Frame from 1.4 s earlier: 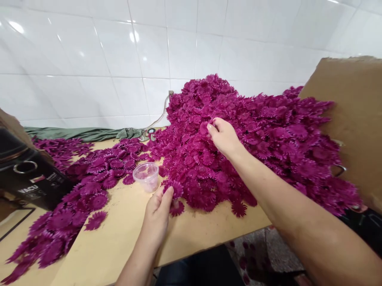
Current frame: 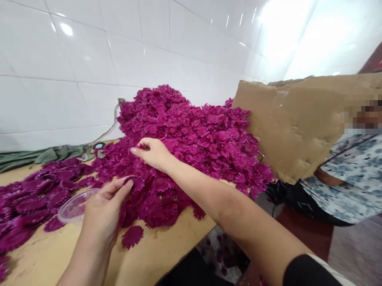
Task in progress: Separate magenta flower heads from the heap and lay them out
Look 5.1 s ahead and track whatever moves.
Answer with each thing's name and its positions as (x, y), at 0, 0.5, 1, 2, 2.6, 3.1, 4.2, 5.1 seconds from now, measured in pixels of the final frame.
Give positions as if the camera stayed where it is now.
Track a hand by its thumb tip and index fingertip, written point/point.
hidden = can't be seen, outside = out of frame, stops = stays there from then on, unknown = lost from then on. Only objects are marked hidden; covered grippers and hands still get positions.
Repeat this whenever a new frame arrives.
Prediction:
stack of magenta flower heads: (126, 191) (124, 193) (138, 191) (128, 204) (130, 215) (131, 209) (141, 194) (145, 203)
left hand: (136, 184)/(130, 178) (132, 183)/(128, 195) (144, 183)/(143, 193) (131, 195)/(125, 212) (144, 201)/(137, 210) (134, 203)/(138, 210) (136, 204)/(132, 203) (147, 198)/(151, 189)
right hand: (128, 148)/(134, 152) (127, 163)/(135, 163) (139, 186)/(142, 192) (123, 213)/(123, 198) (147, 175)/(140, 180) (136, 203)/(134, 204) (142, 194)/(137, 193) (145, 190)/(153, 201)

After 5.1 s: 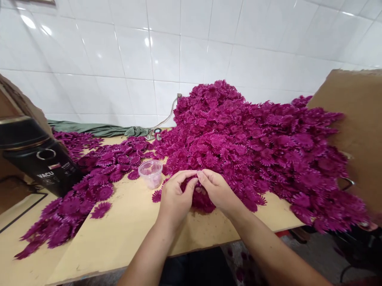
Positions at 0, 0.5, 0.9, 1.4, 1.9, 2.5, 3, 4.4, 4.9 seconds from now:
stack of magenta flower heads: (193, 183) (209, 187) (207, 185) (206, 189) (219, 193) (212, 197) (217, 201) hidden hidden
left hand: (196, 179)/(199, 174) (178, 156)/(179, 147) (207, 182)/(208, 174) (205, 182)/(208, 184) (182, 167)/(185, 155) (216, 193)/(215, 188) (183, 159)/(178, 159) (223, 186)/(240, 175) (245, 184)/(224, 164)
right hand: (196, 172)/(200, 184) (204, 188)/(206, 184) (210, 179)/(209, 189) (209, 180)/(209, 191) (215, 194)/(211, 188) (215, 186)/(215, 195) (212, 204)/(212, 202) (244, 172)/(227, 157) (275, 183)/(232, 158)

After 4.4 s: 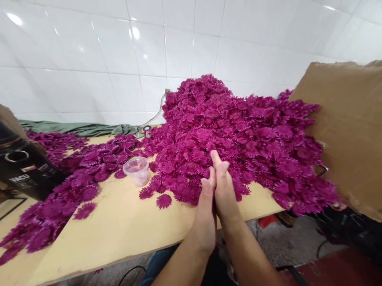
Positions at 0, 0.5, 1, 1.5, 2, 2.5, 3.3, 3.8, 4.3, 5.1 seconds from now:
stack of magenta flower heads: hidden hidden hidden hidden hidden (196, 188) (186, 186) (190, 185) (207, 193) (197, 186)
left hand: (202, 178)/(222, 167) (223, 175)/(208, 157) (244, 177)/(214, 154) (276, 200)/(233, 157) (212, 160)/(196, 144) (196, 187)/(196, 176) (181, 168)/(181, 172) (184, 170)/(184, 177) (165, 149)/(166, 142) (192, 172)/(190, 175)
right hand: (223, 164)/(212, 150) (250, 171)/(215, 151) (258, 173)/(219, 154) unknown

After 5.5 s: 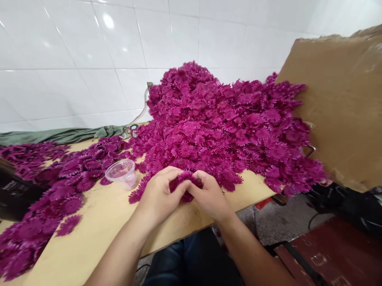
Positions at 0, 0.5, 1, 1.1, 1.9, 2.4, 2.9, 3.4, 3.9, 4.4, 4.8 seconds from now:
stack of magenta flower heads: (186, 181) (190, 188) (211, 213) (210, 204) (195, 180) (187, 181) (202, 181) (191, 181) (187, 199) (195, 182) (194, 183)
magenta flower head: hidden (184, 171) (172, 157) (181, 168) hidden hidden hidden hidden hidden hidden hidden
left hand: (187, 180)/(189, 179) (180, 167)/(181, 173) (164, 156)/(164, 160) (182, 167)/(178, 174) (156, 155)/(154, 150) (182, 172)/(183, 176) (154, 156)/(158, 147) (189, 172)/(192, 174) (151, 144)/(154, 145) (188, 172)/(191, 167) (188, 169)/(190, 170)
right hand: (182, 184)/(187, 185) (185, 188)/(187, 188) (199, 221)/(199, 215) (201, 206)/(199, 189) (191, 178)/(187, 174) (184, 175)/(186, 182) (195, 178)/(195, 183) (191, 175)/(192, 183) (185, 196)/(188, 200) (197, 171)/(201, 186) (194, 178)/(193, 185)

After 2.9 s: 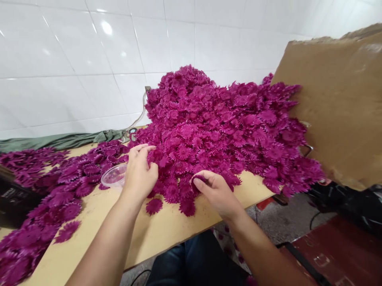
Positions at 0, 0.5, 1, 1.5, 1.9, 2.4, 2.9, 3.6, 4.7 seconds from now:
stack of magenta flower heads: (199, 184) (188, 184) (185, 201) (192, 184) (192, 186) (205, 187) (195, 184) (207, 187) (200, 209)
left hand: (152, 159)/(156, 150) (186, 174)/(190, 176) (148, 148)/(151, 149) (186, 175)/(188, 169) (185, 171)/(187, 172) (155, 159)/(159, 148) (191, 174)/(194, 175) (154, 163)/(158, 149) (146, 147)/(149, 148)
right hand: (193, 180)/(193, 185) (188, 177)/(190, 185) (183, 199)/(186, 203) (194, 173)/(199, 188) (191, 181)/(191, 187) (199, 183)/(201, 188) (195, 180)/(199, 189) (199, 186)/(203, 187) (195, 203)/(198, 208)

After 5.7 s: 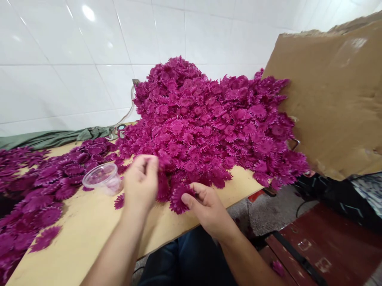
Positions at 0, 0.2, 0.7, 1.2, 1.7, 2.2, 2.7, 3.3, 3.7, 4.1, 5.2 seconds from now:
stack of magenta flower heads: (182, 199) (194, 195) (187, 190) (188, 211) (185, 189) (184, 191) (183, 235) (188, 190) (183, 195) (188, 196) (227, 181)
magenta flower head: (162, 164) (138, 152) hidden hidden hidden hidden hidden hidden hidden hidden hidden
magenta flower head: hidden hidden hidden hidden hidden (178, 176) (124, 147) hidden hidden hidden hidden
left hand: (153, 157)/(155, 160) (138, 154)/(139, 146) (194, 187)/(199, 188) (128, 143)/(134, 146) (188, 187)/(190, 182) (173, 168)/(174, 170) (125, 141)/(126, 145) (192, 187)/(196, 183) (172, 170)/(171, 171) (174, 164)/(176, 167) (190, 194)/(192, 193)
right hand: (180, 198)/(181, 204) (189, 197)/(190, 197) (192, 178)/(198, 194) (185, 205)/(188, 212) (188, 177)/(197, 193) (183, 190)/(189, 201) (180, 226)/(186, 237) (192, 181)/(196, 194) (184, 191)/(188, 204) (188, 196)/(195, 209) (224, 177)/(224, 181)

